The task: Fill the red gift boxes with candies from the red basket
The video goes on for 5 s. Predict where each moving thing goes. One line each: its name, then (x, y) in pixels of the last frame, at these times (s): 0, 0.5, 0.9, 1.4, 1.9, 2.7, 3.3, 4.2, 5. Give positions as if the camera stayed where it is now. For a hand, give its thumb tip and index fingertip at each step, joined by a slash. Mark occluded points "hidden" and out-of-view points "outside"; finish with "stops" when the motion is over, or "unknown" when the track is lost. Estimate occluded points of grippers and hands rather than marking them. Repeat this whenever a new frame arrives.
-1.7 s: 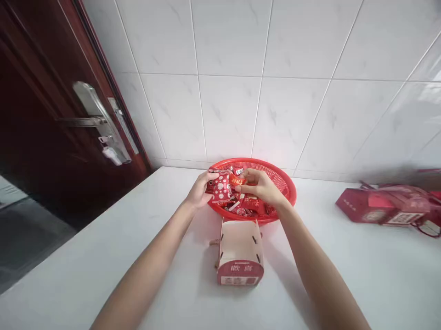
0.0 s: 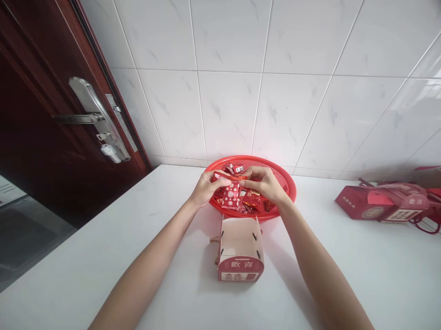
red polka-dot candy packet: (232, 194) (231, 194) (229, 194) (231, 191) (234, 192) (261, 178) (259, 183) (239, 241) hidden
red candy packet with black logo: hidden hidden hidden hidden hidden (241, 240) (236, 252) hidden (235, 254)
dark red and gold candy packet: (252, 198) (255, 200) (255, 199) (255, 199) (254, 201) (282, 194) (280, 200) (284, 202) (262, 206)
orange-red candy packet: hidden hidden hidden hidden hidden (273, 162) (273, 170) (275, 171) (260, 176)
left hand: (232, 183)/(228, 183) (232, 183)/(230, 180) (231, 183)/(230, 180) (231, 181)/(227, 180) (234, 176)/(233, 175) (250, 224)/(250, 236) (238, 235)/(235, 256) (234, 243)/(233, 256) (261, 235)/(253, 227)
right hand: (237, 183)/(245, 184) (238, 181)/(245, 184) (237, 180)/(244, 188) (237, 177)/(242, 184) (229, 187)/(237, 190) (260, 173)/(269, 173) (257, 183)/(267, 180) (262, 171)/(278, 187) (242, 176)/(271, 187)

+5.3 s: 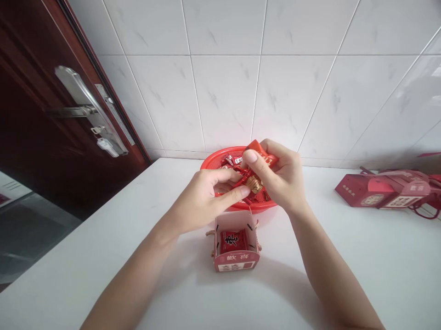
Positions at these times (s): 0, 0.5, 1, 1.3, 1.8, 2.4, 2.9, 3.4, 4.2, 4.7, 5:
red gift box with tan rope handles: (236, 245) (236, 245) (236, 245) (236, 245) (236, 245) (236, 245) (234, 249) (232, 261) (232, 262) (234, 266) (236, 263)
dark red and gold candy packet: (253, 185) (234, 238) hidden hidden hidden hidden hidden hidden hidden hidden hidden
orange-red candy packet: (260, 154) (266, 154) (259, 167) (236, 172) (232, 231) (238, 241) (238, 241) hidden hidden hidden hidden
left hand: (251, 188)/(253, 192) (225, 236)/(219, 249) (229, 231)/(240, 237) (241, 184)/(244, 175) (231, 221)/(227, 239) (227, 212)/(227, 225) (223, 218)/(224, 225) unknown
right hand: (243, 150)/(259, 171) (248, 149)/(260, 167) (244, 160)/(266, 183) (239, 166)/(256, 193) (243, 177)/(243, 185) (240, 199)/(246, 205) (245, 213)/(247, 225) (250, 237)/(243, 235) (249, 251)/(243, 248) (252, 248)/(250, 243) (253, 246)/(251, 232)

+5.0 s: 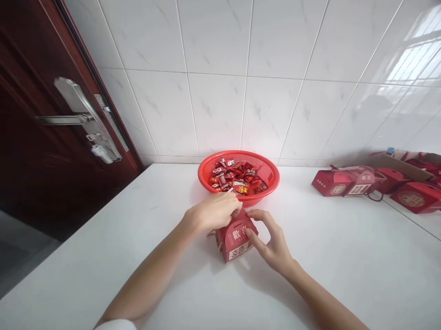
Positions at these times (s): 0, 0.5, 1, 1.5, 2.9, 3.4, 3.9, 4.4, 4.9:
red gift box with tan rope handles: (237, 237) (237, 235) (238, 234) (236, 236) (244, 244) (240, 245) stops
left hand: (226, 215)/(228, 223) (222, 221)/(233, 215) (231, 226)/(227, 228) (231, 229)/(232, 227) (243, 234)/(241, 225) (239, 232)/(237, 225) (238, 233)/(237, 226) (237, 235)/(238, 228) (225, 223)/(220, 240)
right hand: (249, 228)/(247, 217) (246, 229)/(246, 218) (247, 229)/(246, 218) (253, 217)/(248, 209) (249, 224)/(266, 235) (246, 229)/(265, 238) stops

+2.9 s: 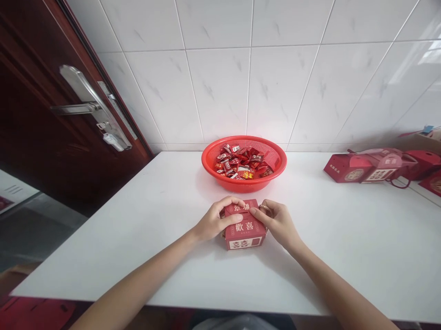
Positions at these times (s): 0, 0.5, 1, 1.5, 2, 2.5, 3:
left hand: (244, 216)/(243, 208) (240, 214)/(239, 208) (239, 215)/(239, 209) (239, 217)/(240, 211) (226, 205)/(222, 221) (200, 204)/(192, 217) (224, 208)/(232, 199)
right hand: (249, 206)/(267, 218) (246, 211)/(267, 221) (246, 211)/(265, 223) (245, 212)/(266, 222) (244, 211)/(266, 222) (244, 211)/(266, 222) (264, 194)/(269, 201)

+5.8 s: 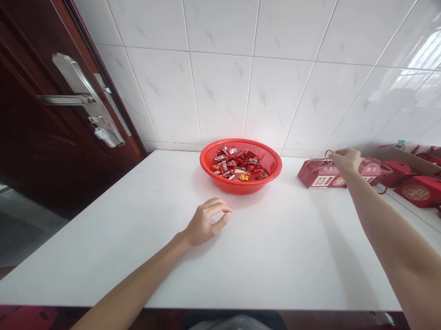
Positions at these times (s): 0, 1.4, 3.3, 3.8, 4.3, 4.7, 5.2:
red gift box with red cord handles: hidden hidden hidden (225, 214) (221, 220) (242, 219) (237, 214)

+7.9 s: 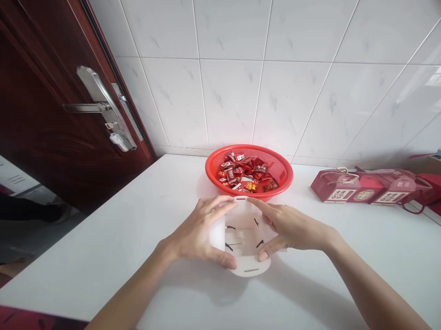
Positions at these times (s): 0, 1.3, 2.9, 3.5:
left hand: (239, 270)/(239, 203) (226, 224)/(234, 201) (237, 176)/(233, 170) (247, 175)/(245, 172)
right hand: (254, 258)/(244, 203) (263, 176)/(262, 170) (253, 188)/(251, 187) (253, 181)/(249, 176)

